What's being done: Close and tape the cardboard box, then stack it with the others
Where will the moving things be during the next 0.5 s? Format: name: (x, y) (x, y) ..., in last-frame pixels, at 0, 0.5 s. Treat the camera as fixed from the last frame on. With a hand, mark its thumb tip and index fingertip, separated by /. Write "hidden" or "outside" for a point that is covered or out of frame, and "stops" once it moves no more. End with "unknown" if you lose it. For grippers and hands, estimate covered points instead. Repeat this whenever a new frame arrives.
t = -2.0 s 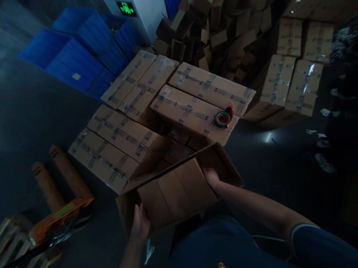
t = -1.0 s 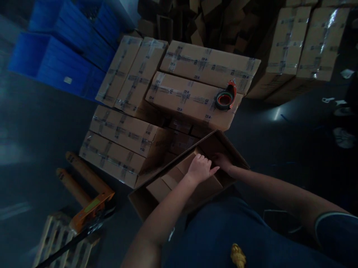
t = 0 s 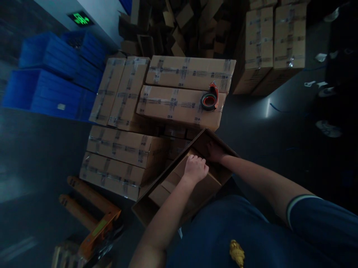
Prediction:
bunch of small cardboard boxes: (183, 186) (181, 178)
left hand: (206, 165)/(203, 165) (198, 167)/(199, 158)

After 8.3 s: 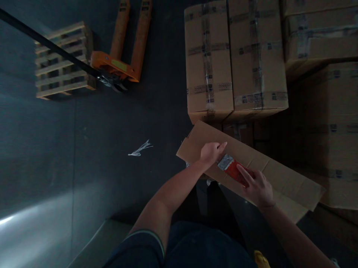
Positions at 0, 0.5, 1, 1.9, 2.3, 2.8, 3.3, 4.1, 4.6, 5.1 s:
long cardboard box: (249, 175) (249, 175) (250, 175) (254, 175) (309, 194) (298, 192) (288, 193) (321, 256) (301, 235) (288, 220)
orange tape dispenser: (234, 169) (210, 153) (211, 151) (332, 225) (304, 206) (294, 202) outside outside (246, 207) (249, 211)
left hand: (225, 142)/(217, 152) (184, 124)/(182, 129) unknown
right hand: (243, 179)/(238, 165) (223, 163)/(214, 148) (222, 162)/(216, 146) (349, 242)/(341, 224) (312, 217)/(306, 204) (295, 209)/(293, 198) outside outside (241, 211)/(249, 207) (255, 200)/(254, 200)

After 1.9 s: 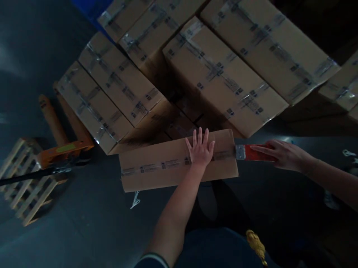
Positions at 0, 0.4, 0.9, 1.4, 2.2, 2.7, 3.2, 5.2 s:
long cardboard box: (179, 162) (198, 154) (203, 153) (203, 158) (204, 206) (206, 192) (207, 182) hidden
orange tape dispenser: (253, 153) (248, 147) (242, 149) (281, 214) (239, 207) (221, 180) (224, 182) (190, 189)
left hand: (210, 143)/(205, 130) (215, 140)/(212, 129) (251, 167)/(243, 156) (256, 173)/(248, 164) (233, 130)/(218, 133) unknown
right hand: (269, 157)/(256, 148) (258, 150)/(248, 144) (245, 154)/(240, 146) (281, 218)/(293, 217) (231, 218)/(248, 209) (220, 186)/(223, 178) (220, 170)/(222, 169) (186, 179)/(189, 178)

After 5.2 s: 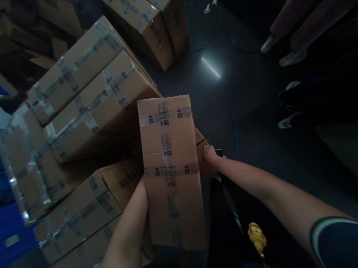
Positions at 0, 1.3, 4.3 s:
long cardboard box: hidden (155, 230) (171, 167)
orange tape dispenser: (216, 153) outside (208, 186)
right hand: (202, 156)/(203, 153) outside (210, 189)/(206, 182)

